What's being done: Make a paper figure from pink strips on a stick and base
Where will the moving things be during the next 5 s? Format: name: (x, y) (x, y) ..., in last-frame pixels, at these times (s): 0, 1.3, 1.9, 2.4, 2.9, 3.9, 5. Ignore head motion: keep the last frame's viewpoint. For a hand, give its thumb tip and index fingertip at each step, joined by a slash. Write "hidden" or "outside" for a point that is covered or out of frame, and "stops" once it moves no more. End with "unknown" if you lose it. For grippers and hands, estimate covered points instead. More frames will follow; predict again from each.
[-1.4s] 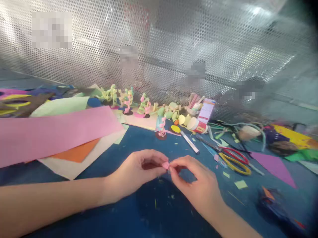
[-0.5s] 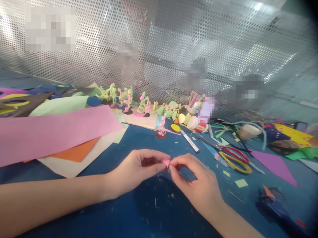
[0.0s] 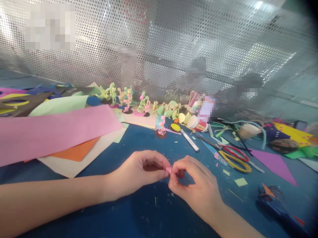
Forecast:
small pink paper star: (169, 170) (167, 170) (166, 162) (167, 165) (167, 161) stops
left hand: (169, 176)/(171, 171) (168, 174)/(169, 170) (167, 167)/(169, 162) (168, 169)/(167, 164) (166, 163)/(170, 159) (166, 163)/(167, 160) (166, 164)/(167, 161)
right hand: (176, 171)/(175, 176) (176, 170)/(173, 175) (174, 166)/(171, 167) (176, 168)/(173, 173) (176, 165)/(171, 165) stops

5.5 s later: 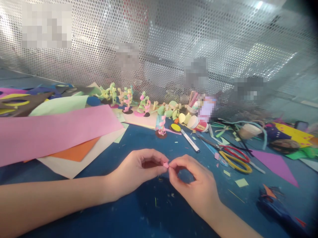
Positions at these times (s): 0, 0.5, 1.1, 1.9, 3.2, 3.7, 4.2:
left hand: (167, 169)/(168, 166) (166, 167)/(168, 164) (168, 169)/(168, 164) (167, 165)/(171, 162) (166, 165)/(167, 162) (165, 162)/(166, 158) (165, 161)/(167, 159)
right hand: (174, 169)/(170, 170) (174, 167)/(171, 167) (176, 168)/(173, 173) (175, 167)/(172, 167) (170, 167)/(169, 164) (168, 164)/(166, 164) (172, 159)/(168, 162)

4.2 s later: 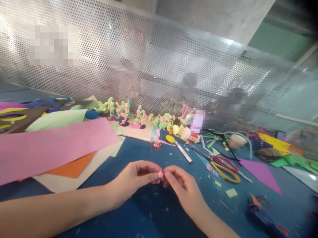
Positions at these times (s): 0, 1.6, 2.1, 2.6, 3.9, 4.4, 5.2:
pink paper figure on brown base: (157, 141) (158, 142) (159, 149) (156, 149) (154, 150) (154, 154) (155, 157)
blue hot glue gun: (260, 215) (260, 215) (264, 203) (268, 188) (195, 160) stops
left hand: (160, 175)/(162, 173) (161, 130)/(159, 130) (161, 132)/(160, 134) (161, 139)/(160, 134) (163, 139)/(160, 138) (162, 140)/(164, 141) (164, 142)/(165, 144)
right hand: (166, 173)/(163, 176) (245, 197)/(249, 190) unknown

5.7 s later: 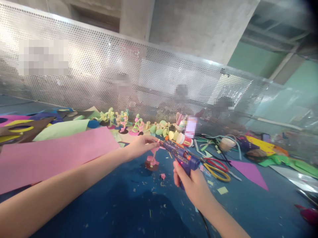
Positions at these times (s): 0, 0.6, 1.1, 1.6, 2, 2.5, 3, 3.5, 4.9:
small pink paper star: (163, 177) (163, 177) (163, 177) (163, 177) (163, 177) (165, 153) (162, 145) (160, 143) (164, 141)
blue hot glue gun: (183, 158) (184, 158) (183, 157) (219, 186) (210, 182) stops
left hand: (160, 144)/(161, 146) (160, 144)/(161, 147) (160, 145)/(162, 146) (159, 145)/(161, 145) (158, 145)/(157, 145) (158, 146)/(158, 145) (159, 146)/(160, 146) (159, 145)/(160, 145) (156, 138)/(161, 139)
right hand: (174, 164)/(177, 180) (175, 164)/(178, 182) (175, 163)/(178, 182) (217, 191)/(215, 183) (192, 183)/(188, 175) (166, 156)/(164, 154) (163, 144)/(162, 144) (162, 144)/(161, 143) (166, 139)/(164, 139)

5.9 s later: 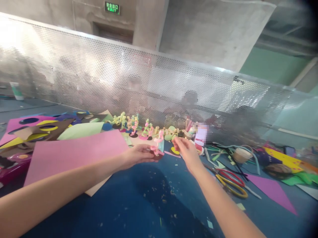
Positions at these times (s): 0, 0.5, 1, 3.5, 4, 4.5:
pink paper figure on brown base: (158, 147) (155, 146) (152, 146) (117, 126) hidden hidden
left hand: (157, 157)/(160, 152) (153, 154)/(156, 152) (152, 157)/(156, 153) (121, 128)/(120, 127) unknown
right hand: (176, 138)/(171, 142) (157, 156)/(154, 155) (155, 158)/(154, 156) (153, 167)/(149, 168) stops

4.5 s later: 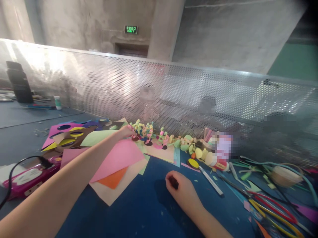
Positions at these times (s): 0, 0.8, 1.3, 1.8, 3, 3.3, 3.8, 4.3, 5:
large pink paper sheet: (105, 163) (105, 163) (105, 163) (105, 163) (105, 163) (105, 163) (100, 167) (129, 170) (170, 199)
right hand: (170, 181)/(167, 182) (171, 181)/(167, 182) (171, 181)/(168, 183) (171, 181)/(167, 182) (171, 181)/(168, 182) (172, 179)/(168, 181) (221, 191)/(214, 170) unknown

